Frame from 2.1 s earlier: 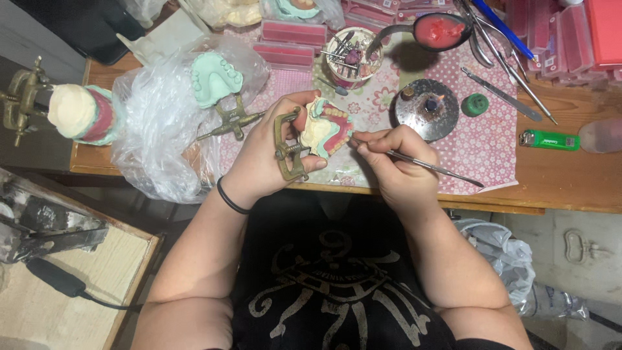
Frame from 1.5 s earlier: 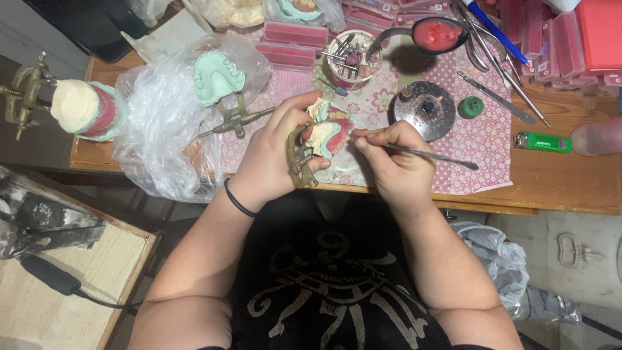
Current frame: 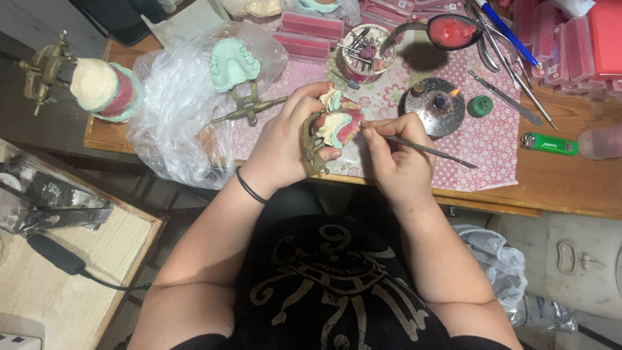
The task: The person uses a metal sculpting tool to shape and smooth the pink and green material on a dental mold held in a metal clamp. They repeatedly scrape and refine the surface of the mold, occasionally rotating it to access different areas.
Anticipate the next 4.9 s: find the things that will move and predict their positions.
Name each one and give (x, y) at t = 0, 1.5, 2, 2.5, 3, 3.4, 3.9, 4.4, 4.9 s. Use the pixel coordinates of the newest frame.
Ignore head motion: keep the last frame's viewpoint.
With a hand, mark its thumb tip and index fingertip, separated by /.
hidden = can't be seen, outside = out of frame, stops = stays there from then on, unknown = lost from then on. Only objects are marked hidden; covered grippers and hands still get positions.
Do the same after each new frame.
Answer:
dental mold with pink wax in brass clamp: (330, 128) (329, 117) (330, 117) (334, 117) (335, 118) (338, 117) (339, 117) (346, 117) (344, 116)
metal sculpting tool: (420, 147) (426, 154) (422, 160) (419, 160) (428, 138) (421, 153) (421, 153) (413, 161) (416, 161)
left hand: (346, 154)/(320, 123) (311, 97)/(330, 78) (309, 98)/(329, 83) (315, 102)/(333, 88) (316, 107)/(338, 80) (320, 109)/(339, 80) (323, 107)/(336, 78) (355, 110)/(341, 83) (330, 110)/(338, 77)
right hand: (367, 128)/(379, 132) (366, 147)/(385, 146) (362, 148)/(377, 150) (358, 145)/(370, 148) (369, 134)/(385, 133) (362, 140)/(381, 142) (365, 138)/(379, 141) (365, 143)/(375, 148) (365, 144)/(376, 149)

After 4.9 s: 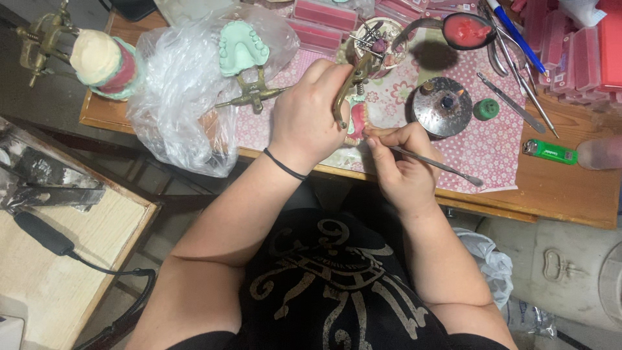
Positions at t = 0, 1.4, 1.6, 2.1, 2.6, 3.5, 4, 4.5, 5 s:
dental mold with pink wax in brass clamp: (353, 110) (346, 109) (346, 110) (345, 111) (342, 110) (346, 112) (336, 106) (339, 104) (345, 98)
metal sculpting tool: (423, 159) (437, 149) (435, 150) (434, 149) (440, 140) (435, 143) (446, 148) (451, 159) (427, 163)
left hand: (339, 102)/(350, 69) (325, 100)/(346, 80) (326, 103)/(349, 75) (326, 102)/(352, 72) (320, 99)/(341, 80) (328, 100)/(352, 73) (316, 93)/(337, 72) (322, 86)/(336, 67) (350, 101)/(341, 70)
right hand: (373, 139)/(383, 145) (378, 135)/(394, 138) (377, 133)/(391, 139) (377, 130)/(391, 139) (382, 128)/(398, 137) (383, 129)/(399, 133) (386, 132)/(405, 135) (399, 140)/(414, 148) (391, 140)/(403, 151)

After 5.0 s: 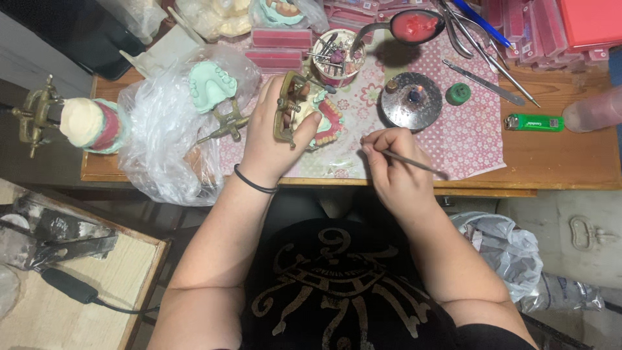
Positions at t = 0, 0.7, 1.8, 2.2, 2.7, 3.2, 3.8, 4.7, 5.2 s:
dental mold with pink wax in brass clamp: (312, 113) (311, 112) (303, 116) (314, 120) (327, 128) (318, 131) (320, 129) stops
metal sculpting tool: (405, 159) (392, 197) (603, 274) (621, 278) (544, 248) (429, 146) (419, 141) (420, 131) (418, 138)
left hand: (317, 115)/(303, 88) (308, 112)/(303, 88) (299, 117)/(286, 96) (315, 124)/(302, 94) (342, 161)/(305, 123) (339, 157)/(310, 111) (337, 153)/(308, 128) stops
right hand: (367, 143)/(380, 151) (380, 150)/(378, 142) (599, 269)/(619, 268) (621, 271)/outside (527, 195)/(495, 186) (376, 130)/(373, 118) (365, 130)/(382, 130) (368, 117)/(384, 121) (369, 120)/(383, 125)

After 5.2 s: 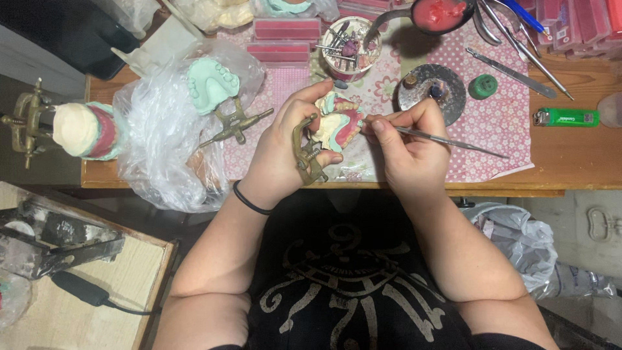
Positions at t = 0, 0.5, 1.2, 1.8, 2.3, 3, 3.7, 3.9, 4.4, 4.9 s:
dental mold with pink wax in brass clamp: (329, 129) (326, 130) (328, 132) (334, 137) (334, 138) (336, 137) (320, 125) (312, 133) (319, 132) (331, 143)
metal sculpting tool: (435, 139) (439, 135) (434, 143) (439, 140) (445, 131) (439, 135) (456, 149) (452, 150) (445, 137) (393, 121)
left hand: (348, 156)/(315, 128) (346, 156)/(313, 128) (347, 157)/(317, 129) (349, 162)/(326, 136) (347, 163)/(326, 137) (349, 163)/(328, 138) (335, 151)/(309, 93) (300, 109)/(299, 80) (283, 97)/(311, 90) (300, 95)/(337, 96)
right hand: (381, 119)/(396, 125) (382, 117)/(396, 122) (375, 125)/(394, 129) (378, 127)/(395, 131) (380, 126)/(397, 129) (380, 127)/(396, 133) (396, 130)/(417, 130) (395, 132)/(414, 136) (400, 126)/(410, 136) (350, 166)/(364, 105)

